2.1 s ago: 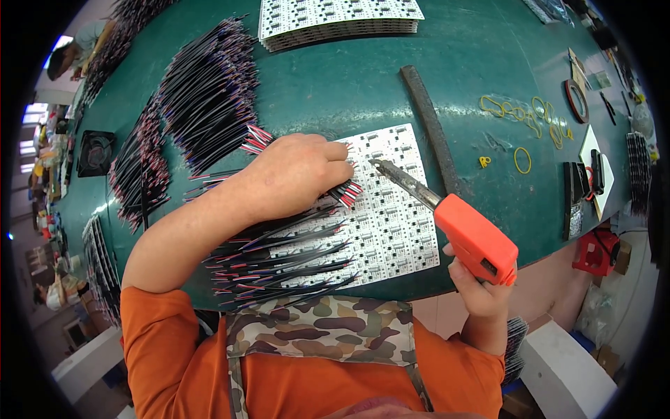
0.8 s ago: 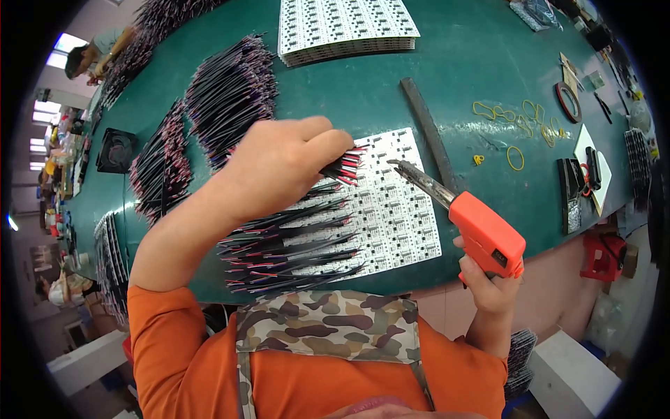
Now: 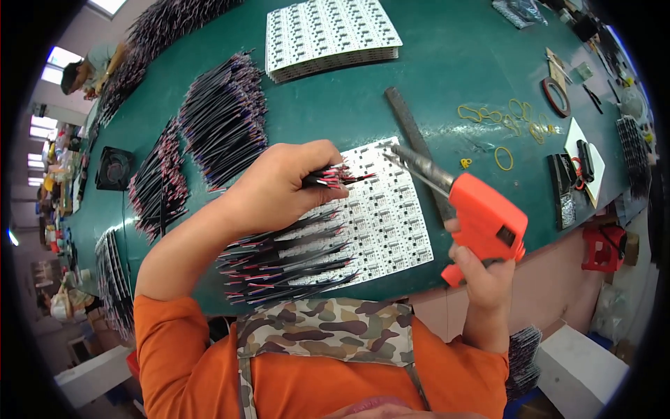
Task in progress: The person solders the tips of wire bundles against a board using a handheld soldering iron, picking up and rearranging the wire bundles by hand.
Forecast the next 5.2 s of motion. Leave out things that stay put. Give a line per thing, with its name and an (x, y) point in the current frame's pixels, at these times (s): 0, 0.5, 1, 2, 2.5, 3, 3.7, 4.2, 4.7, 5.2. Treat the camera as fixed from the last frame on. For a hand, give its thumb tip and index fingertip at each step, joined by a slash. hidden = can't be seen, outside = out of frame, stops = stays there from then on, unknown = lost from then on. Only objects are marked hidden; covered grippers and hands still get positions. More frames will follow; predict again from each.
orange soldering gun: (476, 206) (511, 150) (493, 171) (430, 143) (492, 200) (426, 220) (498, 235) (475, 214) (445, 232) (439, 234)
bundle of black wires with red and white tips: (301, 180) (310, 159) (186, 150) (285, 406) (285, 191) (300, 167) (265, 173) (300, 202) (305, 206) (305, 207)
left hand: (343, 195)/(334, 178) (357, 162)/(344, 149) (138, 93)/(149, 93) outside (283, 121)/(287, 133) (304, 101)/(296, 107) (311, 170)/(305, 155) (328, 213)/(344, 196) (336, 208)/(341, 199) (335, 211)/(343, 199)
right hand: (460, 250)/(468, 212) (444, 192)/(469, 152) (455, 195)/(471, 162) (382, 197)/(410, 128) (410, 250)/(451, 178) (363, 266)/(378, 221) (459, 276)/(474, 232) (460, 259)/(459, 219) (440, 267)/(447, 221) (436, 273)/(447, 229)

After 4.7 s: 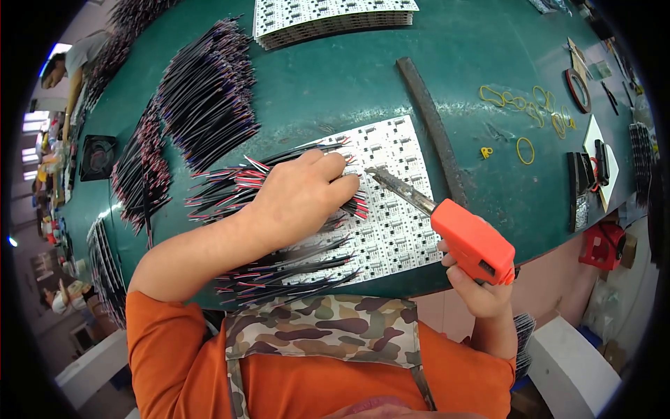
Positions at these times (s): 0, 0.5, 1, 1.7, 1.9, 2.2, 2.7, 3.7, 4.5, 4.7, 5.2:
orange soldering gun: (461, 231) (453, 233) (452, 236) (455, 234) (455, 234) (452, 238) (462, 240) (455, 242) (450, 244) (464, 244) (471, 245)
bundle of black wires with red and white tips: (300, 193) (300, 194) (300, 194) (301, 193) (300, 193) (301, 193) (300, 193) (302, 196) (302, 195) (300, 195) (282, 169)
left hand: (337, 196)/(343, 185) (335, 199)/(346, 185) (336, 200)/(346, 186) (334, 199)/(350, 185) (332, 198)/(350, 186) (332, 197)/(350, 186) (332, 197)/(349, 184) (334, 200)/(352, 183) (334, 199)/(351, 184) (333, 199)/(350, 184) (328, 183)/(330, 162)
right hand: (452, 270)/(463, 219) (446, 275)/(463, 228) (454, 270)/(470, 222) (449, 275)/(465, 231) (449, 275)/(464, 231) (448, 278)/(463, 231) (453, 278)/(469, 237) (448, 280)/(467, 239) (446, 282)/(464, 238) (452, 282)/(471, 238) (460, 284)/(478, 239)

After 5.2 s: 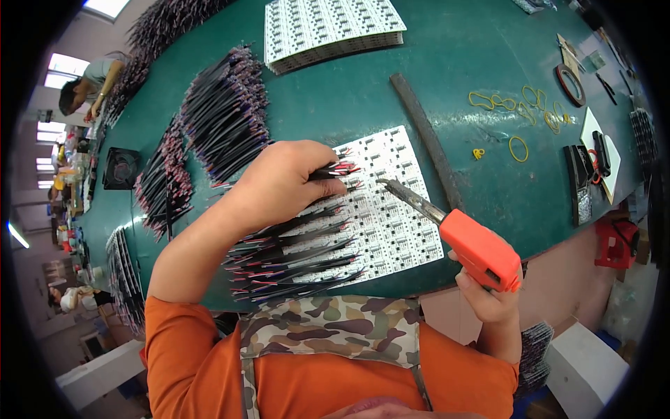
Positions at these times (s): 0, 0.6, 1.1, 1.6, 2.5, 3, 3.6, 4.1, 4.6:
orange soldering gun: (469, 240) (464, 250) (454, 250) (452, 252) (454, 254) (459, 256) (455, 259) (468, 256) (470, 262)
bundle of black wires with red and white tips: (293, 176) (312, 208) (314, 211) (314, 211) (315, 211) (315, 210) (315, 210) (314, 209) (305, 199)
left hand: (334, 187)/(334, 169) (340, 218)/(347, 207) (345, 218)/(349, 210) (346, 217)/(348, 211) (345, 219)/(361, 204) (348, 218)/(348, 212) (345, 218)/(356, 208) (344, 216)/(359, 204) (349, 210)/(341, 191)
right hand: (461, 280)/(475, 234) (455, 286)/(467, 244) (449, 284)/(460, 246) (454, 281)/(462, 239) (452, 288)/(460, 247) (457, 286)/(463, 252) (455, 285)/(464, 245) (463, 285)/(476, 244) (464, 293)/(481, 252)

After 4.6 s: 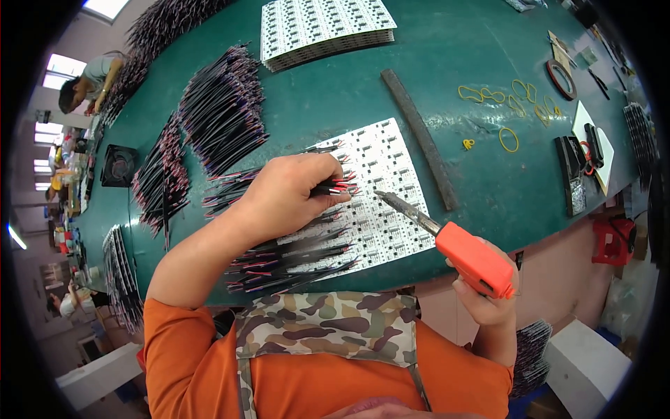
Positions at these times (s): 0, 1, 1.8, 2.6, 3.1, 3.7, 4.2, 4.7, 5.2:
orange soldering gun: (464, 250) (450, 254) (457, 256) (464, 259) (453, 262) (454, 264) (464, 263) (467, 269) (463, 272)
bundle of black wires with red and white tips: (298, 189) (313, 217) (312, 216) (313, 214) (313, 213) (313, 214) (310, 207) (299, 193) (317, 230)
left hand: (342, 199)/(334, 180) (345, 225)/(355, 212) (345, 225)/(346, 218) (346, 225)/(346, 218) (346, 224)/(347, 219) (346, 225)/(347, 219) (332, 223)/(351, 209) (344, 206)/(337, 187) (345, 238)/(349, 230)
right hand: (459, 282)/(475, 239) (454, 281)/(455, 250) (451, 289)/(462, 253) (456, 290)/(467, 252) (452, 293)/(462, 256) (453, 292)/(463, 254) (456, 296)/(470, 257) (459, 300)/(475, 262) (456, 302)/(469, 265)

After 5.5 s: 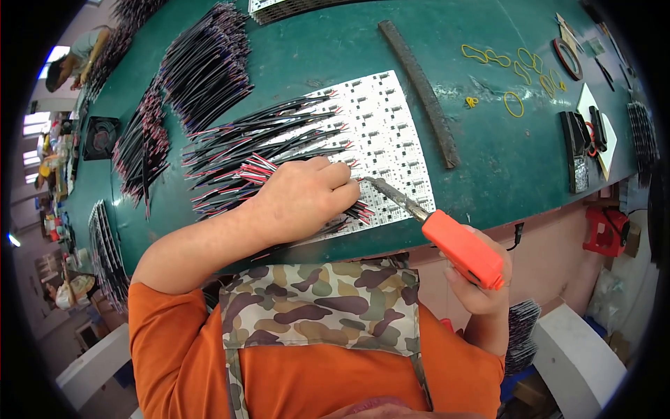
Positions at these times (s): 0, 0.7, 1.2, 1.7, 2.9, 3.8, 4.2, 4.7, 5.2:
orange soldering gun: (452, 239) (463, 241) (453, 242) (459, 244) (454, 251) (470, 263) (463, 263) (449, 261) (448, 260)
left hand: (336, 202)/(353, 187) (340, 202)/(342, 193) (340, 200)/(343, 193) (340, 200)/(343, 193) (340, 202)/(343, 194) (331, 201)/(341, 185) (339, 218)/(345, 207) stops
right hand: (452, 269)/(464, 228) (459, 271)/(474, 228) (452, 270)/(464, 230) (451, 275)/(463, 234) (453, 278)/(464, 241) (459, 290)/(481, 250) (452, 291)/(469, 256) (446, 286)/(461, 251) (445, 288)/(460, 251)

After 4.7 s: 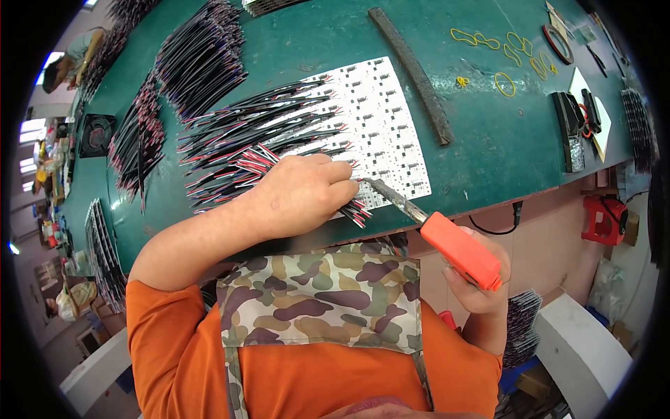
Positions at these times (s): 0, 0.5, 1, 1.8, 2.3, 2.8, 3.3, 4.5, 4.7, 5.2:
orange soldering gun: (450, 241) (450, 240) (455, 242) (454, 244) (453, 244) (463, 247) (453, 247) (461, 254) (449, 252) (448, 254)
right hand: (448, 268)/(462, 230) (448, 270)/(461, 229) (453, 271)/(464, 231) (452, 273)/(464, 233) (452, 273)/(463, 236) (456, 275)/(471, 239) (450, 272)/(464, 235) (456, 280)/(472, 243) (448, 280)/(462, 245) (448, 280)/(459, 246)

